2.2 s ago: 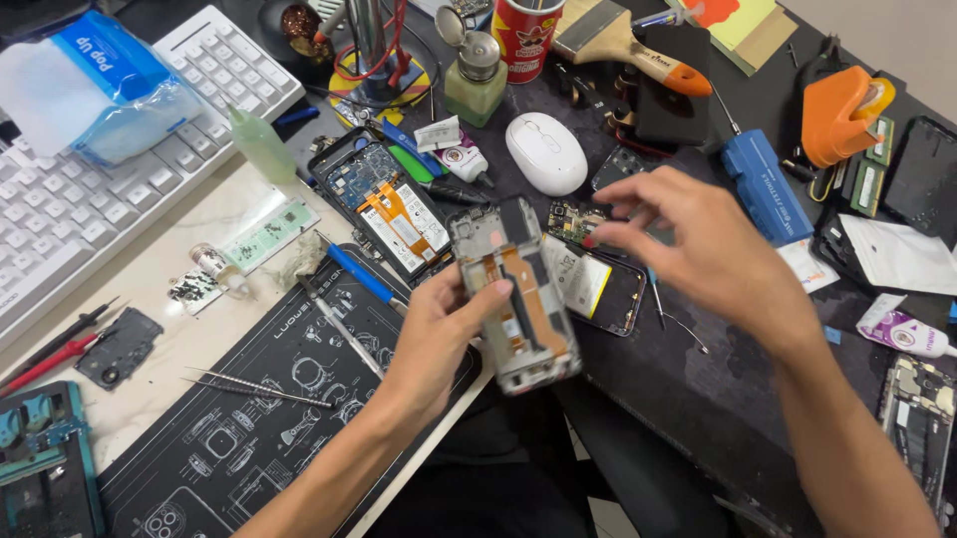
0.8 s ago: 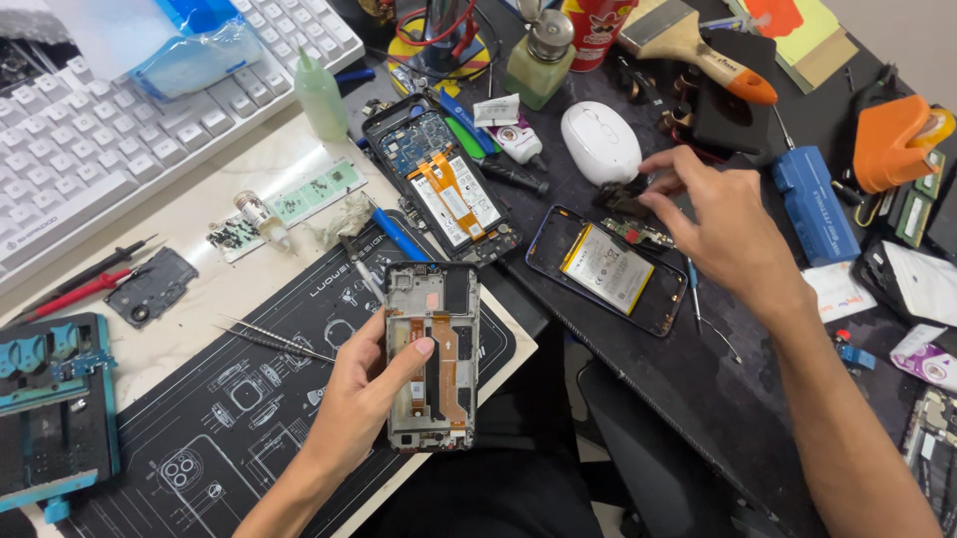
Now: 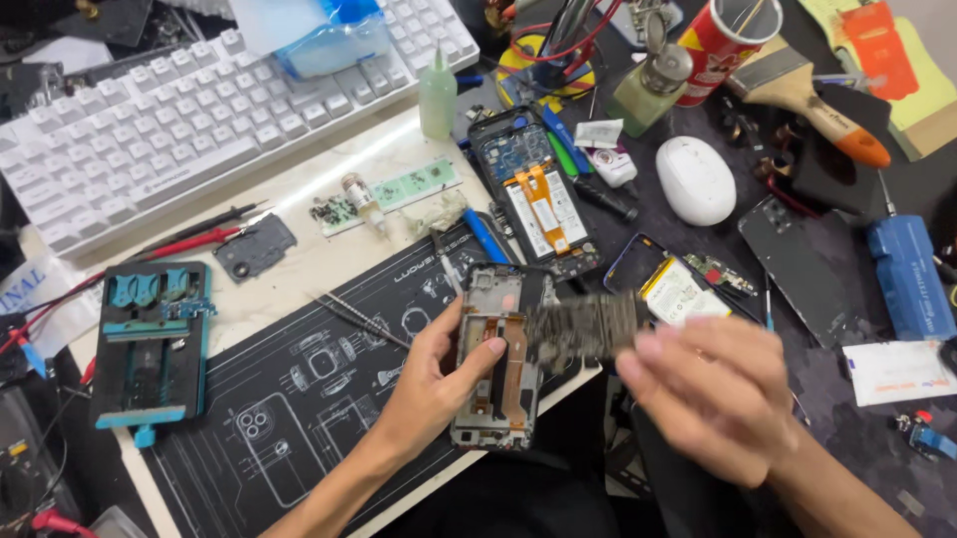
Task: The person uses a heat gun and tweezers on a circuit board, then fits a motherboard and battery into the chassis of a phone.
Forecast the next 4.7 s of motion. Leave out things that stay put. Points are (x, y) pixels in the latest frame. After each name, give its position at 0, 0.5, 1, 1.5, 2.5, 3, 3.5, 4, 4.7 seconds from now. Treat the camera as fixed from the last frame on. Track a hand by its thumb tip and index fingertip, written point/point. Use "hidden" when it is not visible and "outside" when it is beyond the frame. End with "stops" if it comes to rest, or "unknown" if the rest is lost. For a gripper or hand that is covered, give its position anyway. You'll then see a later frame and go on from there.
phone chassis with copper flex cables: (501, 356) (498, 365) (504, 368) (504, 369) (510, 375) (512, 376) (521, 387) (527, 391) (530, 388)
phone motherboard: (586, 329) (566, 348) (563, 346) (560, 347) (535, 312) (533, 314) (528, 324) stops
left hand: (501, 342)/(508, 296) (506, 349)/(514, 306) (508, 354)/(511, 311) (507, 357)/(513, 314) (517, 361)/(527, 328) (518, 365)/(526, 320) (486, 342)/(523, 316) (493, 342)/(516, 344) (494, 340)/(518, 346)
right hand: (628, 354)/(631, 363) (598, 369)/(609, 387) (597, 369)/(601, 371) (592, 371)/(596, 371) (586, 311)/(573, 295) (580, 315)/(569, 299) (572, 316)/(574, 304) (566, 322)/(573, 306) (558, 328)/(561, 330)

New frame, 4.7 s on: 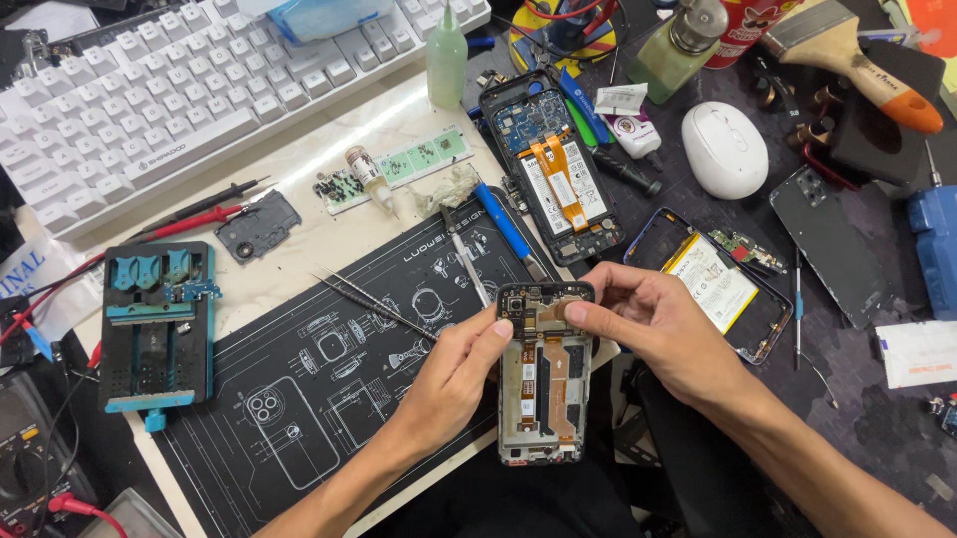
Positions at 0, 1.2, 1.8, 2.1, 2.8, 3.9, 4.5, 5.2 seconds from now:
phone chassis with copper flex cables: (544, 374) (532, 376) (534, 367) (538, 348) (570, 342) (405, 290) (418, 300) (414, 298)
phone motherboard: (544, 311) (535, 319) (535, 304) (544, 273) (587, 267) (379, 222) (400, 232) (390, 231)
yellow-edged Oppo battery: (710, 281) (710, 281) (710, 281) (710, 281) (709, 277) (561, 278) (466, 299) (458, 304)
left hand: (508, 324)/(532, 330) (527, 354)/(542, 322) (545, 333)/(549, 316) (559, 297)/(566, 291) (574, 314)/(587, 281) (393, 318)/(366, 234) (402, 349)/(377, 253) (395, 358)/(372, 250)
right hand: (575, 313)/(577, 314) (570, 322)/(564, 318) (563, 317)/(562, 308) (696, 222)/(693, 212) (709, 223)/(705, 214) (588, 211)/(542, 226) (506, 273)/(476, 245) (486, 294)/(472, 262)

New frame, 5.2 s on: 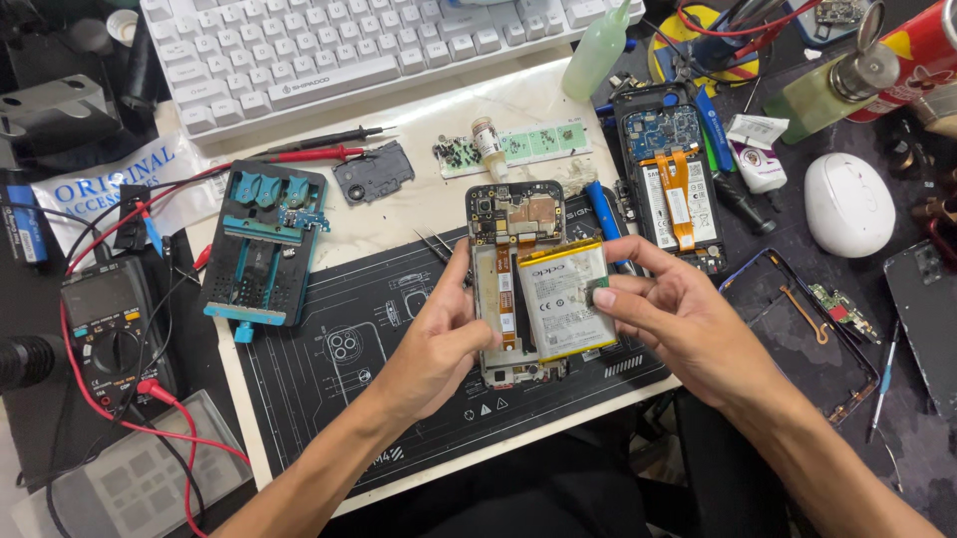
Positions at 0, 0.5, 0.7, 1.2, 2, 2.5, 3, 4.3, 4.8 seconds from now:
phone chassis with copper flex cables: (522, 284) (535, 288) (532, 290) (520, 286) (533, 288) (670, 320) (800, 340) (802, 350) (802, 350)
phone motherboard: (516, 212) (536, 221) (533, 223) (516, 220) (531, 217) (670, 247) (775, 308) (762, 301) (762, 301)
yellow-edged Oppo battery: (567, 300) (535, 309) (530, 312) (565, 318) (839, 295) (844, 333) hidden hidden hidden
left hand: (495, 339)/(487, 226) (521, 344)/(494, 233) (523, 327)/(507, 234) (505, 297)/(511, 234) (519, 277)/(533, 234) (664, 297)/(664, 261) (764, 349)/(751, 280) outside outside
right hand: (604, 299)/(589, 262) (574, 318)/(570, 284) (570, 318)/(575, 284) (597, 313)/(577, 289) (876, 275)/(848, 248) (827, 345)/(858, 287) (821, 413)/(882, 315) outside outside

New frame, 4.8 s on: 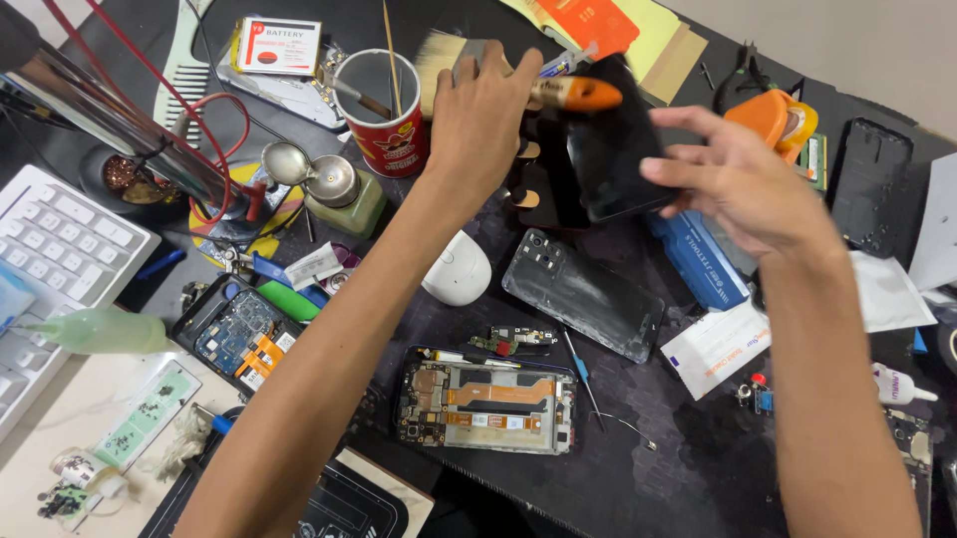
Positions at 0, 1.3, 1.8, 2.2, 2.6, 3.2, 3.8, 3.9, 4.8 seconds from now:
paintbrush with orange-tipped handle: (516, 87) (482, 44) stops
dark purple Oppo phone: (616, 138) (545, 192) (372, 480) outside outside outside outside outside outside
left hand: (514, 141)/(521, 80) (505, 142)/(543, 152) (288, 455)/(424, 475) outside outside outside outside outside outside
right hand: (655, 168)/(650, 118) (567, 282)/(564, 194) (441, 397)/(448, 379) outside outside outside outside outside outside

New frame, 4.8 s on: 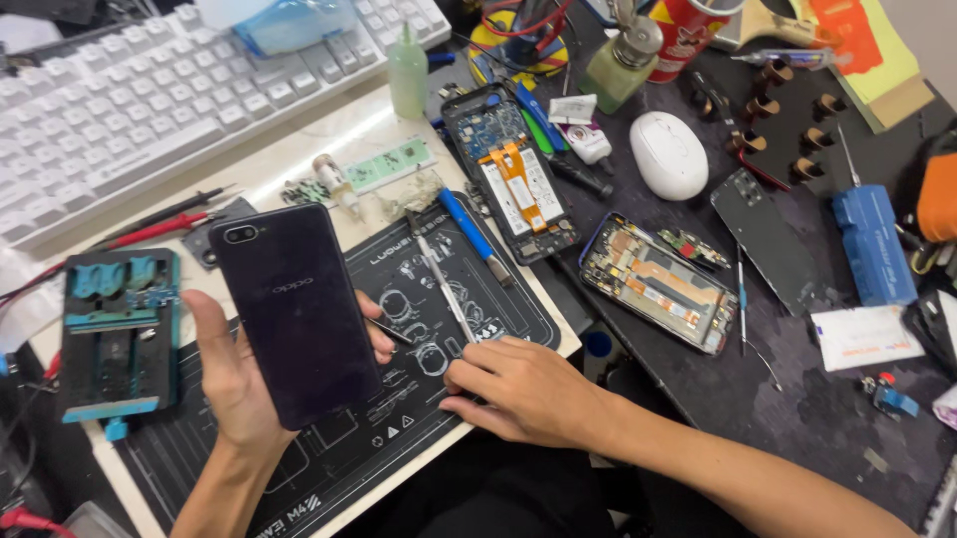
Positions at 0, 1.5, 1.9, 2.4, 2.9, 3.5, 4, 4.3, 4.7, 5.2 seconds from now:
dark purple Oppo phone: (296, 315) (213, 300) outside outside (230, 298) (253, 292) (361, 303) (424, 308) (467, 316) (456, 313)
opened black phone with blue board and white battery: (510, 173) (510, 173) (510, 173) (510, 173) (512, 173) (540, 106) (499, 172) (502, 181) stops
left hand: (177, 298)/(351, 285) (93, 290)/(246, 259) outside outside (113, 265)/(289, 239) (152, 260)/(308, 233) (301, 262)/(409, 272) (390, 261)/(468, 274) (440, 278)/(509, 306) (429, 275)/(503, 292)
right hand: (448, 410)/(457, 387) (442, 399)/(458, 382) (440, 405)/(453, 389) (488, 276)/(509, 237) (488, 225)/(525, 122) (544, 175)/(573, 36) (490, 228)/(518, 132) (521, 260)/(552, 189) (734, 235)/(739, 211) (683, 250)/(690, 223)

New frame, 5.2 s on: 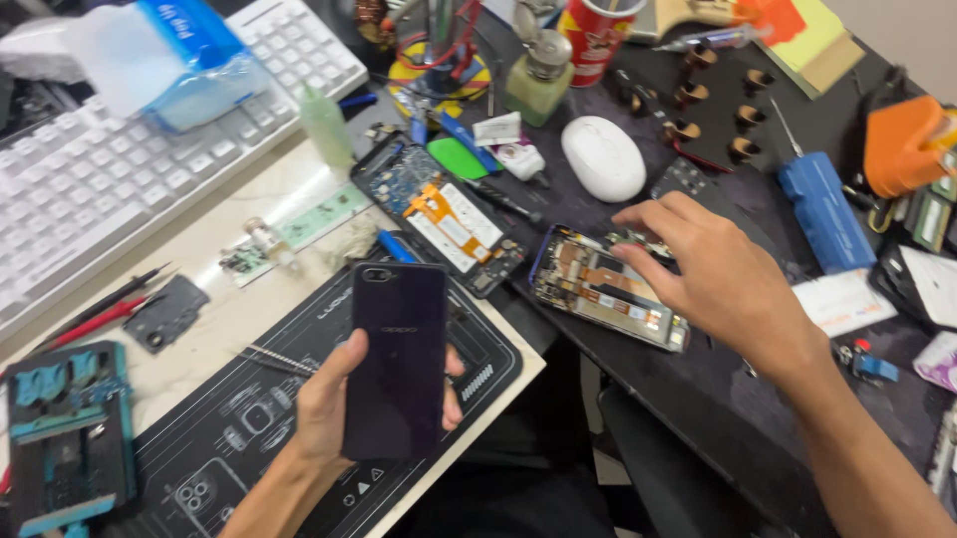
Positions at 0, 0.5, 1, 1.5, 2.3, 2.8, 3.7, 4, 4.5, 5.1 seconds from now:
dark purple Oppo phone: (395, 362) (335, 330) (335, 323) (332, 322) (362, 341) (341, 335) (344, 334) (328, 350) (298, 328) (311, 293)
opened black phone with blue board and white battery: (438, 215) (438, 215) (415, 199) (506, 116) (435, 186) (435, 191) (419, 201) (427, 193) stops
left hand: (357, 330)/(445, 328) (288, 309)/(389, 301) (296, 315)/(383, 287) (292, 317)/(379, 289) (349, 358)/(389, 282) (327, 351)/(365, 296) (328, 347)/(364, 288) (305, 365)/(351, 276) (248, 330)/(338, 286) (246, 276)/(325, 238)
right hand: (617, 254)/(622, 223) (443, 224)/(458, 157) (412, 256)/(414, 153) (511, 170)/(529, 48) (446, 235)/(448, 130) (451, 238)/(444, 150) (453, 238)/(450, 172) (469, 248)/(478, 216) (447, 451)/(457, 422) (432, 393)/(420, 373)

